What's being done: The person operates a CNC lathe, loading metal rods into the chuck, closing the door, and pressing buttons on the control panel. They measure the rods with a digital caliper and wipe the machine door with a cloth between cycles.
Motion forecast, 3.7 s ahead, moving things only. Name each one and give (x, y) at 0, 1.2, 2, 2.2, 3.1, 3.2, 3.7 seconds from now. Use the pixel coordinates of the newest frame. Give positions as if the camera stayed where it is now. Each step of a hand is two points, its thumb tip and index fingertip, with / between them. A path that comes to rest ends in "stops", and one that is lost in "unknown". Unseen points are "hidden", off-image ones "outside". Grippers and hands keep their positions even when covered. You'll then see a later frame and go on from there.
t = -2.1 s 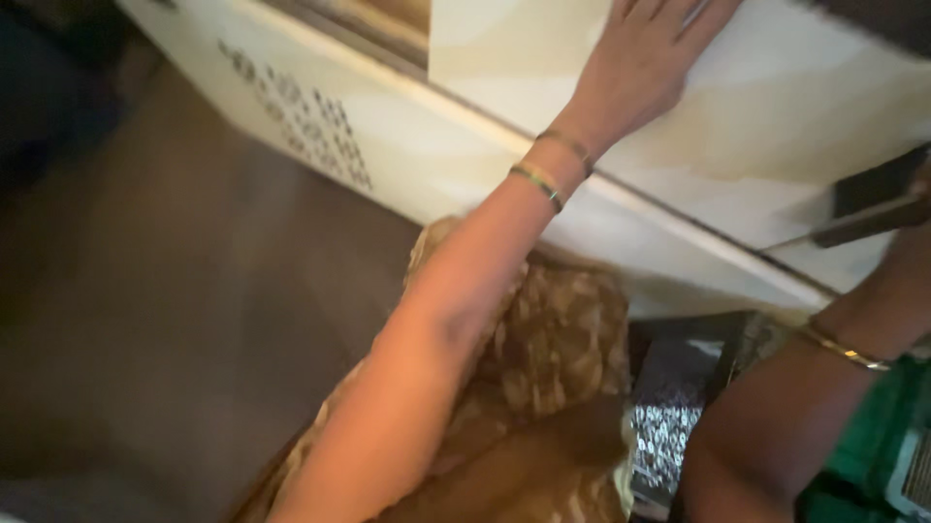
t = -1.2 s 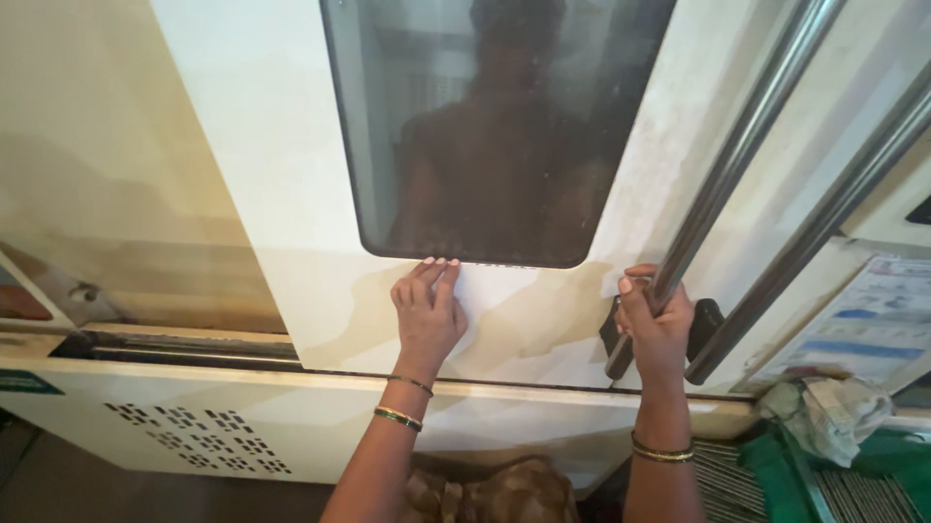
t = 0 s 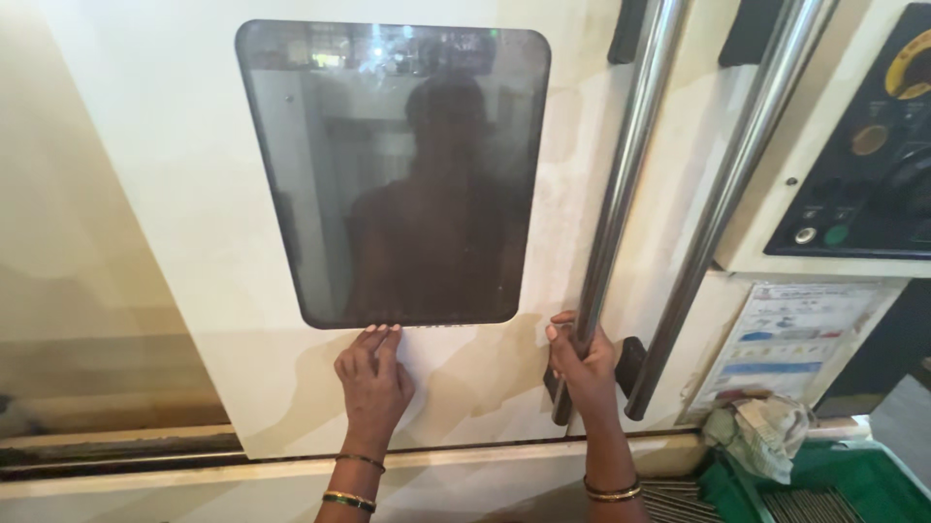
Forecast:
white sliding machine door with window: (403, 189) (278, 193) (55, 218) (34, 221) outside stops
left hand: (390, 362)/(396, 329) (494, 306)/(460, 260) (287, 304)/(282, 309) (259, 309)/(253, 323) (211, 316)/(205, 325) (211, 317)/(205, 327) (209, 322)/(202, 333)
right hand: (552, 329)/(555, 321) (453, 350)/(463, 329) (285, 450)/(306, 376) (341, 418)/(341, 398) (388, 204)/(387, 210) (386, 201)/(385, 208) (415, 200)/(411, 212)

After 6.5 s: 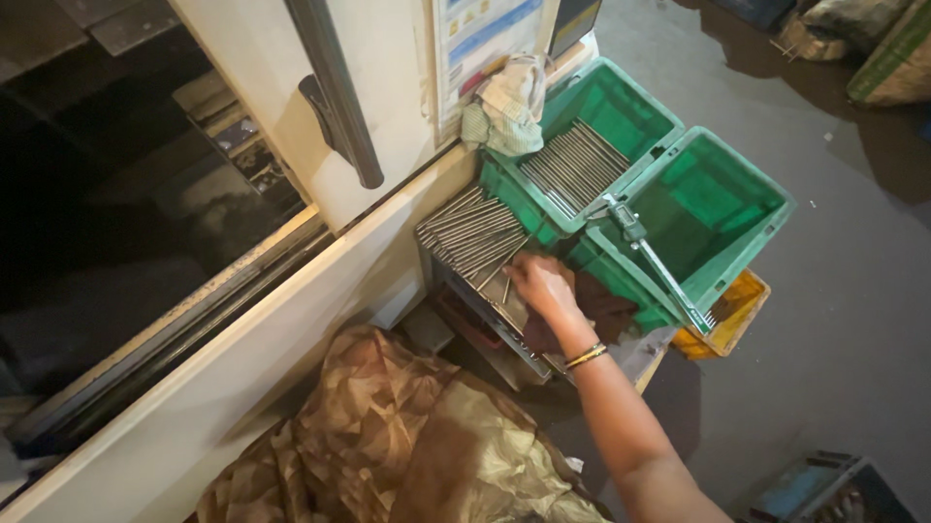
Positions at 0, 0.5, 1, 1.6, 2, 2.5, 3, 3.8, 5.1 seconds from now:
thin steel rod: (508, 283) (511, 282) (526, 279) (519, 305) (516, 312) (412, 256) (192, 308) outside outside
right hand: (506, 270)/(518, 268) (506, 273)/(520, 269) (519, 275)/(537, 269) (526, 313)/(528, 311) (524, 326)/(528, 320) (423, 265)/(415, 259) (211, 294)/(211, 290) outside outside

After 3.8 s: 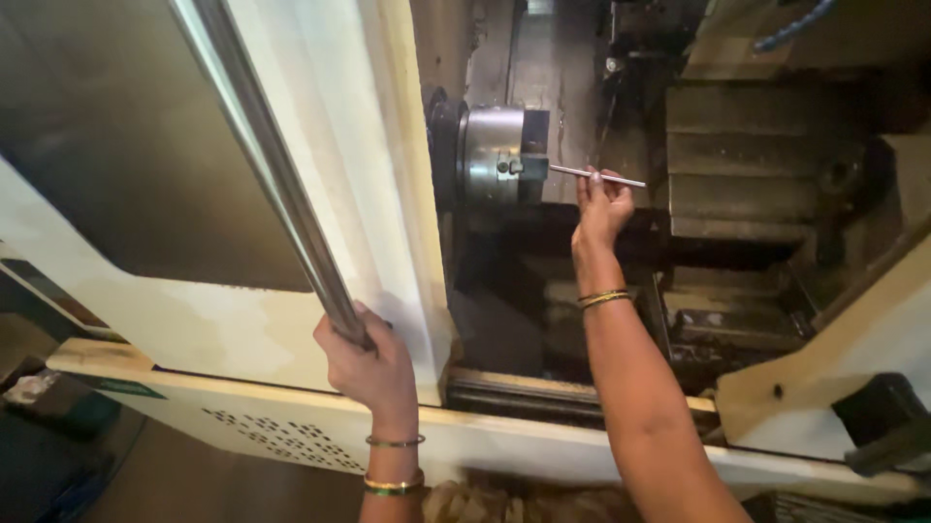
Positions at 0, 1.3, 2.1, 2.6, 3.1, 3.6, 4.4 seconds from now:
white sliding machine door with window: (145, 160) (145, 160) (145, 160) (145, 160) (145, 160) (217, 177) (462, 181)
thin steel rod: (598, 176) (563, 161) (552, 160) (554, 161) (580, 185) (580, 185) hidden
left hand: (362, 305)/(343, 308) (369, 311)/(335, 312) (367, 312)/(335, 313) (368, 316)/(335, 315) (378, 345)/(365, 344) (439, 356)/(426, 356) (709, 394)/(708, 392)
right hand: (596, 167)/(609, 163) (568, 195)/(597, 164) (555, 205)/(566, 165) (563, 210)/(573, 163) (838, 239)/(906, 175) outside outside

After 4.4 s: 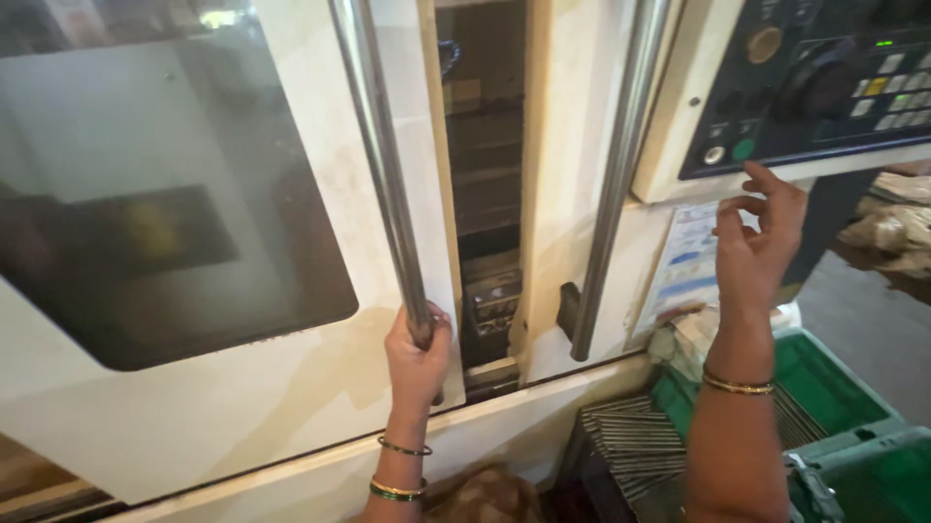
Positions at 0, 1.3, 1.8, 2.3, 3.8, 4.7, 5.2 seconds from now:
white sliding machine door with window: (167, 203) (383, 293) stops
left hand: (444, 318)/(440, 317) (519, 298)/(514, 299) (520, 298)/(515, 302) (519, 300)/(513, 301) (507, 308)/(489, 299) outside outside
right hand: (726, 206)/(749, 168) (716, 195)/(740, 149) (713, 196)/(741, 151) (709, 193)/(738, 151) outside outside outside/(689, 514)

